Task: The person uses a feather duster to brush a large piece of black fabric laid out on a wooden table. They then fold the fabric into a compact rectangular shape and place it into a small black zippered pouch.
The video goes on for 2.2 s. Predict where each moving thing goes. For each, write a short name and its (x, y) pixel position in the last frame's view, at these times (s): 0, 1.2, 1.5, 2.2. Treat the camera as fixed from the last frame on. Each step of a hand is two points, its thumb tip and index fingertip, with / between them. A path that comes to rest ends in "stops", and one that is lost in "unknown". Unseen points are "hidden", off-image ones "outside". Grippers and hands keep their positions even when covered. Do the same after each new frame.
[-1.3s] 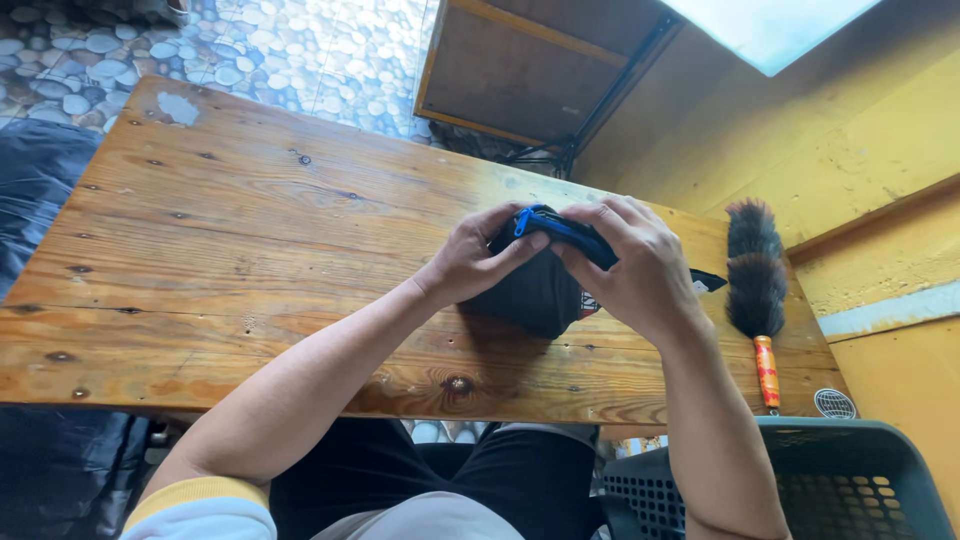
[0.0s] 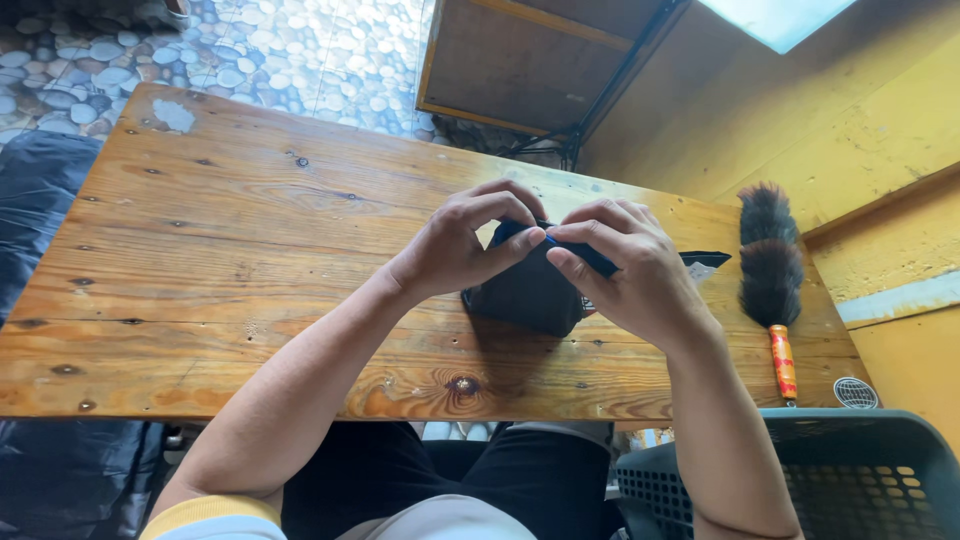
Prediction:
left hand: (540, 236)/(540, 231) (537, 239)/(534, 232) (539, 236)/(539, 227) (537, 236)/(552, 183)

